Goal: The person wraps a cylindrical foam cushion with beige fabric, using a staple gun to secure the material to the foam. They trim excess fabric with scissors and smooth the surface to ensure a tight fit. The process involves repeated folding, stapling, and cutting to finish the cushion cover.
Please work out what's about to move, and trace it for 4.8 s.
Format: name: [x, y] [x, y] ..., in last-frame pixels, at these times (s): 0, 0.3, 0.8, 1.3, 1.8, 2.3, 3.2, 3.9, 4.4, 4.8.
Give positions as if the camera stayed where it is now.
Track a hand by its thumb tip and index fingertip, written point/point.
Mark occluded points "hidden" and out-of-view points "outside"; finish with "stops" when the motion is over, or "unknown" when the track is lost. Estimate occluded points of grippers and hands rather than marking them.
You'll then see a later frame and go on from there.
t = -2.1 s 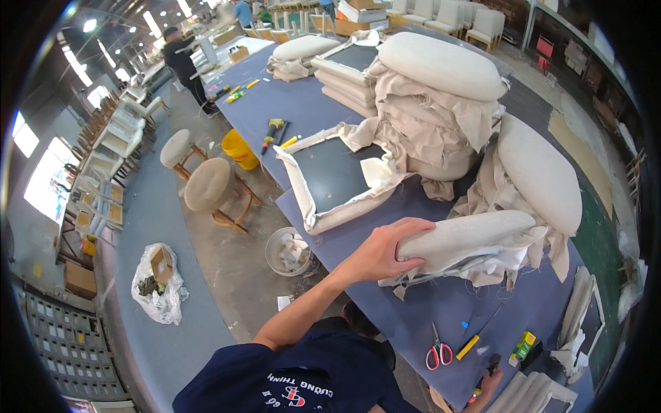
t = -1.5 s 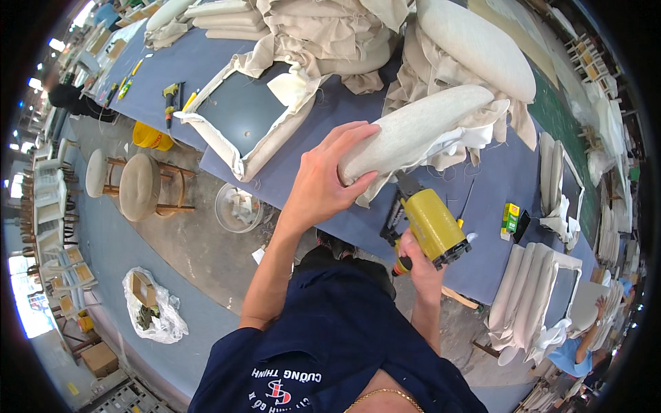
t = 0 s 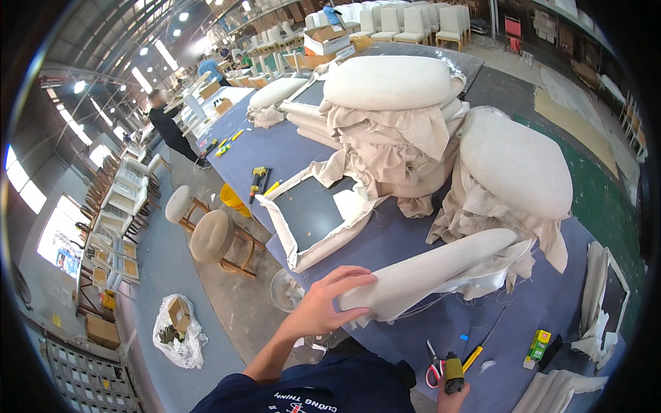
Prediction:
beige fabric-covered seat cushion: [434, 274] [444, 271] [434, 281] [424, 252] [430, 245] [437, 251] [432, 256] [420, 263] [424, 263] [429, 270]
yellow pneumatic staple gun: [452, 374] [470, 336] [460, 324] [440, 286] [445, 267] [422, 281] [422, 298] [410, 318] [410, 315] [388, 328]
left hand: [367, 312]/[376, 279] [380, 305]/[399, 270] [455, 234]/[458, 236] [439, 218]/[432, 216] [417, 240]/[437, 207] [402, 253]/[445, 220] [396, 262]/[416, 232] [388, 254]/[402, 235] [376, 275]/[391, 246] [362, 288]/[399, 263]
right hand: [439, 379]/[451, 379] [453, 347]/[470, 339] [438, 333]/[454, 323] [425, 293]/[445, 285] [428, 273]/[436, 263] [402, 292]/[414, 283] [399, 302]/[406, 295] [391, 320]/[398, 312] [382, 317]/[393, 310] [370, 327]/[376, 320]

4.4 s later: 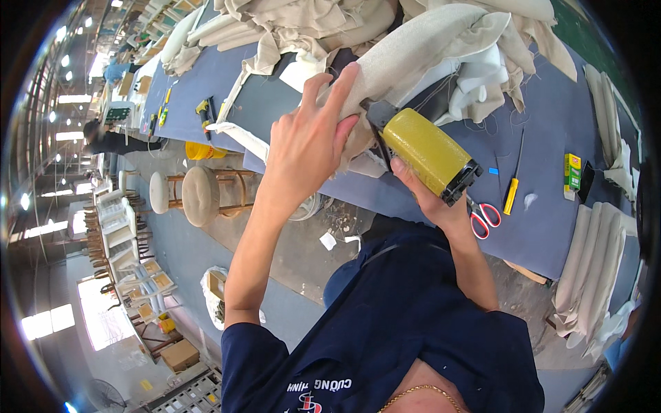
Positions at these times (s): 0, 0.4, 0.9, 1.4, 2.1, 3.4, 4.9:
beige fabric-covered seat cushion: [408, 74] [419, 79] [405, 86] [397, 105] [392, 89] [520, 130] [499, 104]
yellow pneumatic staple gun: [423, 153] [405, 180] [399, 187] [428, 174] [405, 189] [540, 218] [538, 221]
left hand: [352, 116]/[351, 70] [344, 141]/[371, 82] [342, 148]/[359, 90] [354, 157]/[363, 81] [324, 122]/[339, 98] [483, 181]/[489, 125] [427, 110]/[420, 55]
right hand: [390, 169]/[399, 155] [381, 189]/[383, 176] [373, 194]/[375, 185] [399, 190]/[399, 192] [375, 202]/[381, 190] [529, 196]/[537, 189] [502, 194]/[511, 194]

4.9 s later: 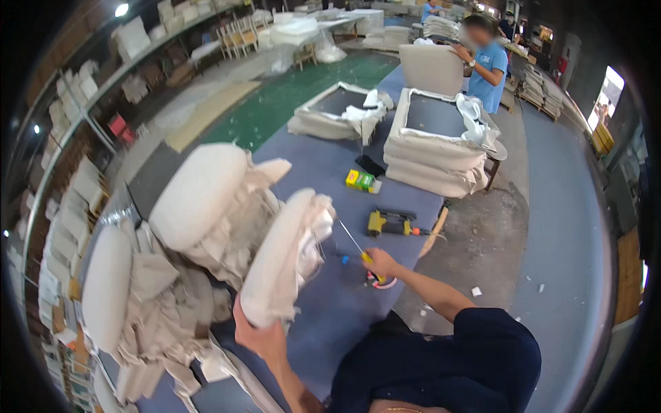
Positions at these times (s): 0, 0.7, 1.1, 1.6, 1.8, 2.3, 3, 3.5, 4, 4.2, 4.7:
beige fabric-covered seat cushion: [286, 258] [314, 288] [294, 287] [261, 294] [256, 293] [252, 311] [251, 313] [266, 300] [271, 294] [261, 314] [247, 338]
red-and-white handled scissors: [376, 278] [375, 275] [374, 281] [382, 288] [368, 274] [312, 317] [301, 318] [296, 328] [306, 324] [303, 325] [284, 342]
long yellow-handled screwdriver: [364, 255] [376, 245] stops
left hand: [276, 309]/[240, 296] [258, 344]/[221, 321] [262, 332]/[255, 329] [231, 312]/[230, 313] [237, 309]/[231, 321] [240, 321]/[243, 338] [243, 321]/[240, 323] [223, 345]/[230, 348] [225, 345]/[234, 349] [242, 343]/[244, 346] [247, 349]/[245, 349]
right hand: [362, 256]/[365, 246] [383, 292]/[373, 276] [380, 287]/[376, 272] [385, 298]/[381, 292] [370, 291]/[366, 273] [330, 327]/[322, 320] [315, 323]/[316, 320] [292, 346]/[307, 333] [308, 341]/[301, 333] [305, 342]/[300, 332] [303, 341]/[310, 327]

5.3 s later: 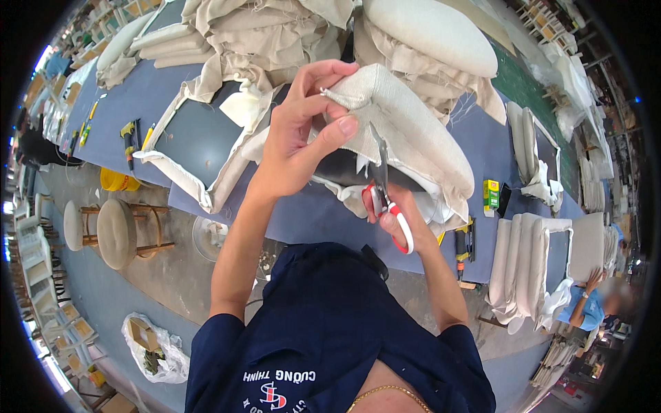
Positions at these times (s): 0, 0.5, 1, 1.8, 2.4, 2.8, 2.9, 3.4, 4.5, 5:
beige fabric-covered seat cushion: [377, 139] [374, 147] [379, 143] [415, 152] [398, 132] [401, 147] [406, 147] [442, 168] [404, 143] [413, 142]
red-and-white handled scissors: [386, 198] [390, 204] [383, 186] [363, 181] [434, 242] [410, 233] [411, 235] [416, 243] stops
white fabric scrap: hidden hidden hidden [353, 151] [386, 121] [360, 121] [372, 128] [424, 151] [397, 206] [447, 167]
left hand: [355, 129]/[348, 129] [341, 129]/[336, 131] [344, 125]/[337, 127] [340, 129]/[334, 129] [363, 118]/[355, 113] [340, 120]/[333, 112] [354, 125]/[345, 114] [397, 150]/[388, 142] [350, 112]/[350, 94] [413, 157]/[400, 146]
right hand: [387, 220]/[371, 206] [391, 223]/[368, 201] [370, 201]/[378, 205] [350, 185]/[371, 202] [434, 229]/[423, 232] [432, 217]/[442, 211] [448, 202]/[467, 191] [433, 149]/[441, 133] [389, 216]/[400, 205] [440, 162]/[453, 138]

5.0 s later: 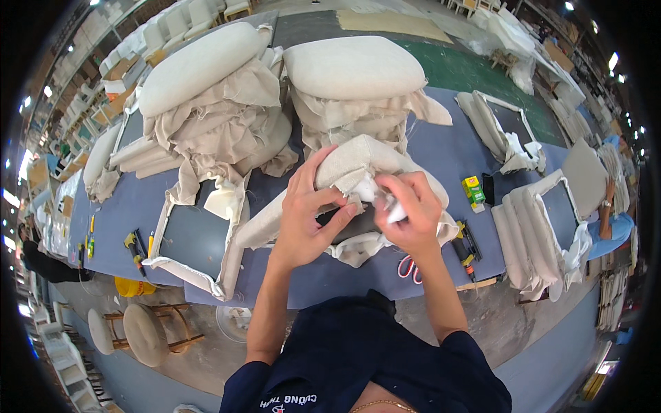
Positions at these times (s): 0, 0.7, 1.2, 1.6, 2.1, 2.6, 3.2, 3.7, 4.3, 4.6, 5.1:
beige fabric-covered seat cushion: [351, 196] [376, 200] [317, 229] [315, 237] [337, 216] [332, 219] [351, 243] [343, 252] [362, 222] [342, 220] [333, 182]
white fabric scrap: [387, 204] [392, 240] [461, 164] [380, 109] [253, 276] hidden hidden hidden hidden hidden hidden
left hand: [354, 209]/[342, 204] [366, 230]/[362, 217] [345, 210]/[351, 165] [350, 143]/[354, 99] [247, 276]/[241, 262] [248, 290]/[210, 292] [318, 271]/[297, 242] [340, 294]/[327, 246] [363, 249]/[362, 195] [397, 166]/[396, 175] [359, 147]/[367, 142]
right hand: [383, 201]/[380, 179] [366, 236]/[380, 218] [423, 161]/[415, 148] [387, 125]/[377, 94] [423, 118]/[413, 114] [432, 140]/[406, 135] [458, 183]/[433, 168] [416, 216]/[433, 180] [416, 201]/[414, 204] [393, 190]/[396, 199] [364, 152]/[366, 155]

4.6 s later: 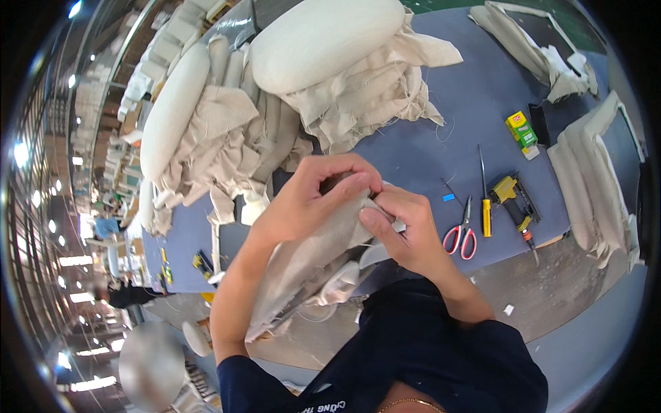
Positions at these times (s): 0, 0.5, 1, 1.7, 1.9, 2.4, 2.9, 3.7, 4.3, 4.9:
beige fabric-covered seat cushion: [320, 253] [310, 206] [326, 195] [318, 232] [309, 227] [314, 196] [315, 213] [321, 208] [342, 200] [312, 234]
yellow pneumatic staple gun: [514, 203] [514, 203] [514, 203] [514, 203] [514, 203] [514, 203] [514, 203] [514, 203] [514, 203] [519, 186]
left hand: [362, 182]/[369, 189] [315, 166]/[323, 154] [310, 164]/[308, 154] [308, 193]/[314, 180] [301, 182]/[306, 169] [308, 169]/[305, 154] [314, 171]/[313, 162] [331, 178]/[326, 149] [346, 153]/[336, 134] [360, 151]/[345, 126]
right hand: [362, 216]/[376, 219] [318, 174]/[325, 173] [316, 176]/[323, 160] [323, 206]/[324, 198] [315, 195]/[321, 194] [312, 171]/[322, 168] [323, 183]/[328, 168] [334, 178]/[341, 181] [477, 197]/[483, 183] [519, 203]/[523, 180]

